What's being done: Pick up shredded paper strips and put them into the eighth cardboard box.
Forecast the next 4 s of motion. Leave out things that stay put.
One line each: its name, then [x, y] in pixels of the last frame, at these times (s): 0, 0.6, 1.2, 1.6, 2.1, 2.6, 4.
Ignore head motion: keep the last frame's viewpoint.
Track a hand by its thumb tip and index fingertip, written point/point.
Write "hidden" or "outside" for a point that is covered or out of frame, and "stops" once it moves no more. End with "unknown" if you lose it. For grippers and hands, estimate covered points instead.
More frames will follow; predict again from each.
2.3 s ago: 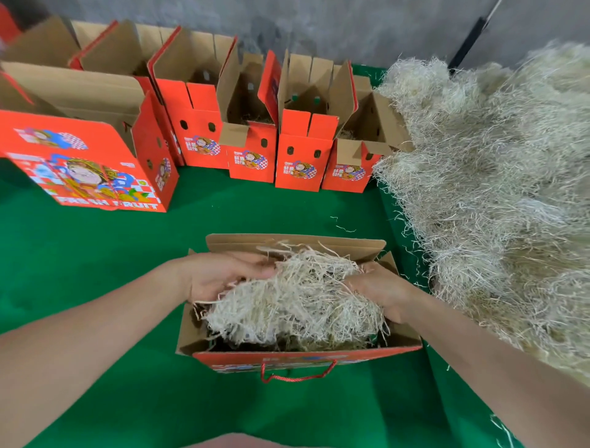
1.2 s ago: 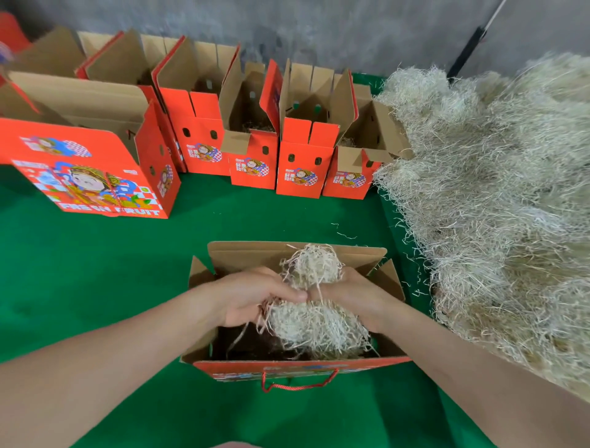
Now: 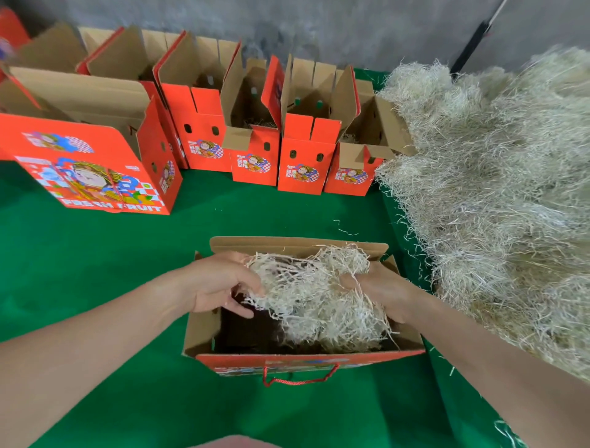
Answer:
bunch of shredded paper strips: [318, 300] [315, 300] [313, 305] [303, 305] [301, 305] [298, 305] [282, 330]
left hand: [267, 297]/[255, 263] [266, 285]/[259, 253] [284, 305]/[277, 273] [267, 282]/[271, 288] [266, 285]/[271, 289] [262, 289]/[273, 300] [235, 311]/[233, 313]
right hand: [333, 285]/[333, 277] [326, 302]/[334, 278] [330, 303]/[325, 300] [328, 295]/[329, 288] [324, 313]/[331, 286] [324, 308]/[336, 298] [322, 304]/[315, 308]

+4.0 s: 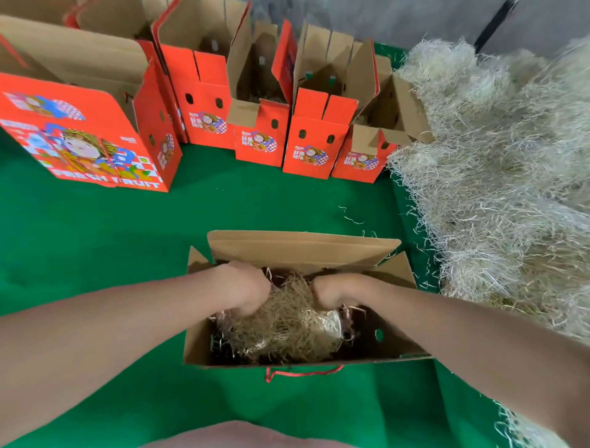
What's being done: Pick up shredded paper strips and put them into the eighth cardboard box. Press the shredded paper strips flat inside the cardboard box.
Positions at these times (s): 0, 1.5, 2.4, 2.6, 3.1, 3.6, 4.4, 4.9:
bunch of shredded paper strips: [286, 321] [291, 322] [292, 321] [294, 321] [282, 308] [282, 315] [271, 330] [264, 313]
red cardboard fruit box: [300, 312] [300, 312] [300, 312] [300, 312] [300, 312] [300, 312] [300, 312] [274, 315]
left hand: [237, 300]/[235, 302] [251, 323]/[249, 321] [262, 336]/[276, 327] [256, 330]/[282, 328] [221, 337]/[229, 328] [245, 313]/[242, 307] [232, 327]/[232, 317] [224, 349]/[209, 320]
right hand: [328, 297]/[319, 300] [329, 311]/[306, 314] [328, 333]/[319, 327] [336, 332]/[332, 327] [259, 351]/[267, 338] [279, 354]/[251, 343] [300, 324]/[275, 314] [312, 333]/[288, 317]

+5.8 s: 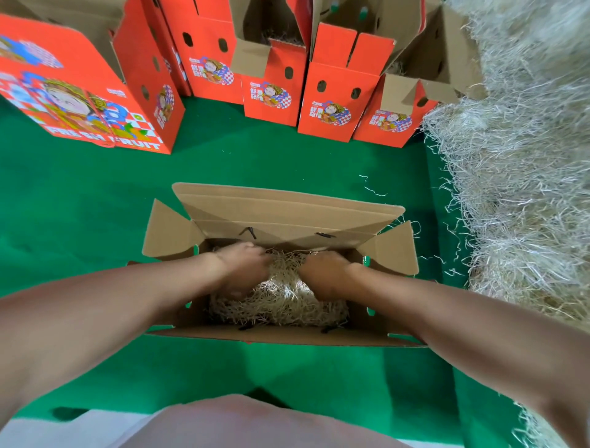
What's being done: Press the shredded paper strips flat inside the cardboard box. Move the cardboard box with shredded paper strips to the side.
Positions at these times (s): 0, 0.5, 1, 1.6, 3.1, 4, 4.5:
bunch of shredded paper strips: [281, 291] [284, 288] [277, 288] [280, 293] [235, 90] hidden hidden
red cardboard fruit box: [281, 277] [281, 277] [281, 277] [285, 278] [253, 71] outside outside
left hand: [251, 282]/[261, 274] [232, 289]/[259, 284] [239, 283]/[246, 279] [257, 235]/[243, 235] [188, 151]/[180, 102] outside outside
right hand: [314, 278]/[311, 279] [326, 286]/[324, 282] [318, 280]/[309, 280] [300, 209]/[294, 170] [325, 153]/[320, 97] outside outside

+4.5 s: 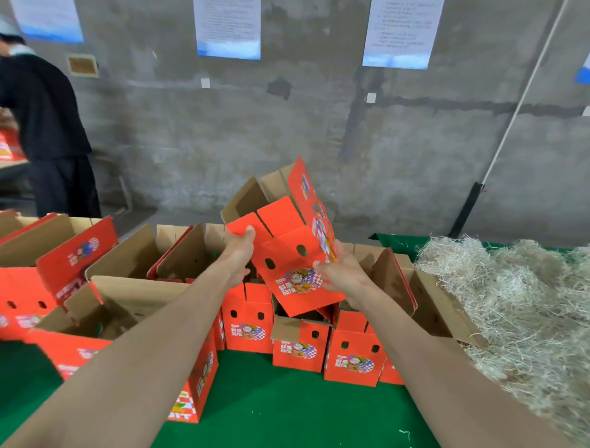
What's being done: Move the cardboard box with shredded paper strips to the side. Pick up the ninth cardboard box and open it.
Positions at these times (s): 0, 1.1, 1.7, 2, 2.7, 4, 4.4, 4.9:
left hand: [251, 224]/[231, 229] outside outside outside outside outside outside outside
right hand: [313, 262]/[325, 238] outside outside [8, 436]/outside outside outside outside outside

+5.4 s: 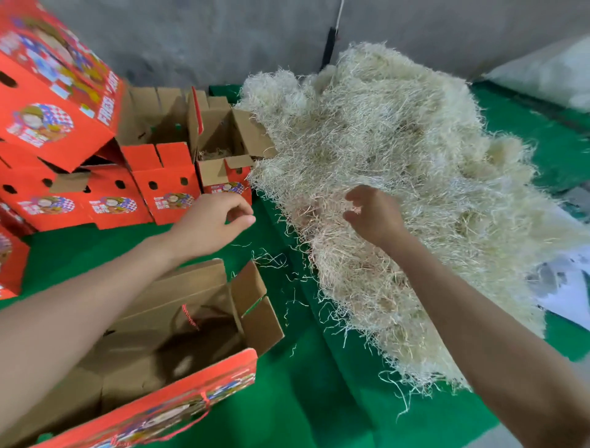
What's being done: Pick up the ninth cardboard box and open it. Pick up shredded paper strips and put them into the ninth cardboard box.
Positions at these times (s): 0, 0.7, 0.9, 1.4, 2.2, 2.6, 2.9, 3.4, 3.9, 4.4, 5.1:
bunch of shredded paper strips: hidden hidden [403, 153] [366, 158] [353, 119] [348, 159] [349, 174] [349, 166] [347, 147] [289, 103] [288, 94]
left hand: [252, 218]/[251, 218] [394, 200]/[380, 166] [424, 200]/[393, 123] [355, 170]/[346, 153] [358, 127]/[357, 124] [358, 158]/[361, 157] [357, 178]/[350, 173] [359, 174]/[349, 173] [349, 124]/[351, 129] [292, 80]/[302, 89] [299, 75]/[303, 83]
right hand: [348, 211]/[346, 193] [418, 214]/[428, 176] [421, 166]/[416, 132] [440, 211]/[436, 165] [416, 128]/[428, 84] [376, 180]/[372, 175] [379, 177]/[376, 149] [406, 146]/[393, 147] [374, 173]/[374, 140] [394, 190]/[393, 178] [320, 173]/[317, 173]

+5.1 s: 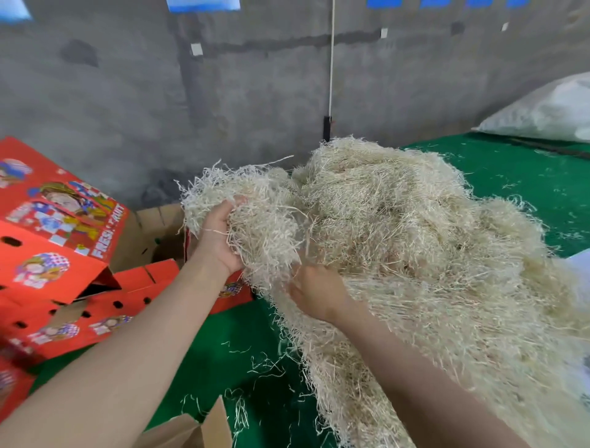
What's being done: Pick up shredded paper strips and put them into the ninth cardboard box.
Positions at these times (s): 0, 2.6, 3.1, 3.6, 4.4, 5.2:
bunch of shredded paper strips: [244, 217] [26, 195] [31, 338] outside outside outside
left hand: [249, 202]/[250, 210] outside unknown
right hand: [293, 282]/[291, 280] [119, 300]/[150, 232] unknown

